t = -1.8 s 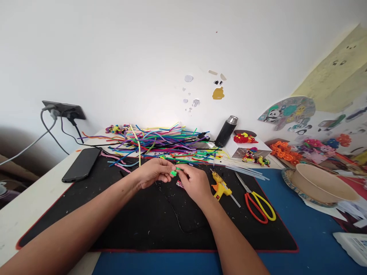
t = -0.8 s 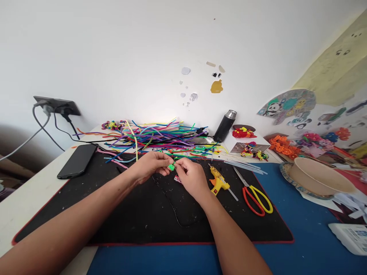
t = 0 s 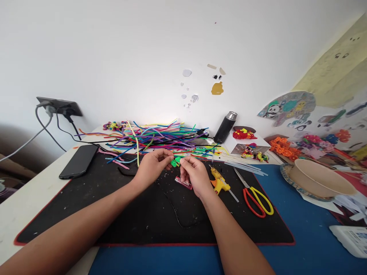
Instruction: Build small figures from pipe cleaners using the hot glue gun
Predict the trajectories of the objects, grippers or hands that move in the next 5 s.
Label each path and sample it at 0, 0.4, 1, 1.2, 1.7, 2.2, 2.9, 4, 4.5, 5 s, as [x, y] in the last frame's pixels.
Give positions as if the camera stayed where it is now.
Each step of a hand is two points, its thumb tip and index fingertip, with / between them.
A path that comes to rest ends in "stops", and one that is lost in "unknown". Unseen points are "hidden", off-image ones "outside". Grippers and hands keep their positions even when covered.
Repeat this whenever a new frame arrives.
green pipe cleaner leaf: [178, 159] hidden hidden hidden [180, 170] [181, 170] hidden hidden hidden hidden
left hand: [178, 157]/[173, 158] [177, 156]/[172, 157] [179, 163]/[175, 162] [178, 164]/[174, 161] [176, 160]/[172, 157] [178, 164]/[174, 161] [179, 164]/[175, 163] [175, 164]/[178, 165] [179, 164]/[179, 163] [174, 166]/[178, 165]
right hand: [180, 159]/[181, 165] [175, 162]/[175, 166] [178, 161]/[179, 165] [180, 160]/[180, 164] [183, 169]/[182, 175] [184, 171]/[185, 174] [179, 162]/[179, 166] stops

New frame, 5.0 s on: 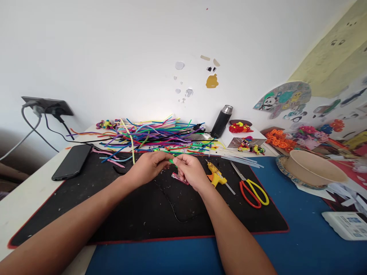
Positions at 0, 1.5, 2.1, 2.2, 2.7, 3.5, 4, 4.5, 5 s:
left hand: [169, 162]/[174, 161] [174, 162]/[170, 164] [172, 162]/[168, 167] [173, 163]/[168, 167] [173, 159]/[166, 162] stops

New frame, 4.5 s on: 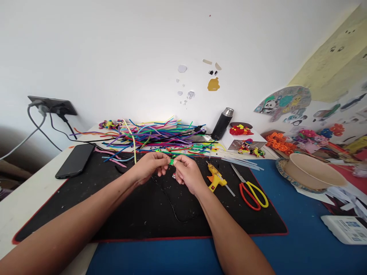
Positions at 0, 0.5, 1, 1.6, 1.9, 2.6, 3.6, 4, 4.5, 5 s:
green pipe cleaner leaf: [171, 162] [170, 162] [173, 160] [170, 161] [171, 160] [170, 159] [168, 171] stops
green pipe cleaner leaf: hidden hidden hidden hidden hidden [179, 166] [179, 166] [177, 166] [171, 164] [171, 163]
left hand: [175, 163]/[170, 165] [171, 162]/[167, 164] [175, 160]/[170, 164] [171, 164]/[175, 162] [174, 164]/[175, 162] [174, 160]/[167, 162] [165, 169]/[164, 174] [166, 167]/[163, 170] [170, 162]/[169, 166] [173, 164]/[168, 167]
right hand: [173, 160]/[176, 165] [172, 161]/[172, 165] [174, 160]/[175, 165] [173, 160]/[173, 165] [173, 159]/[174, 164] [179, 158]/[177, 162] [182, 168]/[182, 168] [180, 168]/[180, 169] [173, 166]/[175, 168] [172, 164]/[172, 166]

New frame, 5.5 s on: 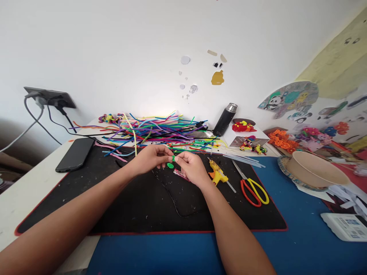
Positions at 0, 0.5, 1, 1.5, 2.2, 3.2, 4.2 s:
green pipe cleaner leaf: [173, 158] [173, 158] [173, 159] [173, 157] [173, 157] [173, 158] [179, 164]
left hand: [175, 160]/[172, 159] [176, 158]/[171, 158] [177, 159]/[172, 159] [176, 159]/[170, 162] [177, 158]/[170, 162] [172, 159]/[174, 157] [169, 151]/[170, 150]
right hand: [175, 158]/[176, 162] [174, 158]/[175, 160] [173, 160]/[177, 163] [174, 159]/[177, 162] [174, 156]/[176, 161] [176, 157]/[176, 163] [182, 161]/[183, 164]

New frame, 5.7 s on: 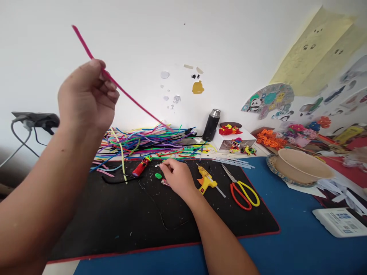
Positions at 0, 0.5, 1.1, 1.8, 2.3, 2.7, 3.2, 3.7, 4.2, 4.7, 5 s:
magenta pipe cleaner: [118, 86] [162, 188] [167, 188] [157, 185] [144, 168] [122, 200] [95, 211] [116, 205] [142, 233] [150, 239] [147, 241]
yellow hot glue gun: [206, 180] [206, 180] [206, 180] [206, 180] [206, 180] [204, 182] [202, 178] [200, 176] [198, 167] [179, 163] [175, 161]
left hand: [105, 72]/[109, 74] [161, 155]/[156, 161] [142, 140]/[142, 143] [148, 148]/[150, 148] [131, 134]/[133, 133] [128, 137]/[136, 136] [130, 145]/[140, 146] [137, 148]/[146, 150] [168, 176]/[169, 179] [171, 183]/[170, 186] [170, 184]/[170, 190]
right hand: [162, 165]/[162, 169] [158, 160]/[157, 169] [152, 169]/[150, 177] [148, 169]/[145, 177] [171, 174]/[171, 182] [207, 177]/[211, 189] [199, 181]/[206, 186] [197, 183]/[202, 184] [195, 176]/[200, 180] [176, 172]/[187, 178] [173, 170]/[177, 177]

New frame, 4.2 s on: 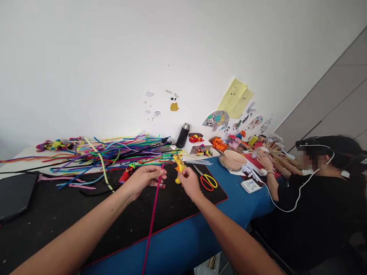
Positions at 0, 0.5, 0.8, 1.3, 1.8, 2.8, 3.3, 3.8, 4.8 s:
magenta pipe cleaner: [154, 214] [164, 211] [163, 212] [162, 212] [157, 206] [143, 199] stops
yellow hot glue gun: [180, 167] [171, 163] [168, 162] [167, 164] [165, 163] [170, 159] [166, 162] stops
left hand: [168, 171]/[165, 175] [173, 174]/[169, 178] [173, 174]/[170, 180] [173, 174]/[169, 182] [164, 171]/[161, 177] [152, 159]/[145, 166] stops
right hand: [179, 173]/[182, 176] [171, 168]/[176, 174] [169, 167]/[169, 174] [167, 168]/[165, 175] [164, 168]/[162, 172] [164, 161]/[159, 170] [159, 165]/[159, 182] stops

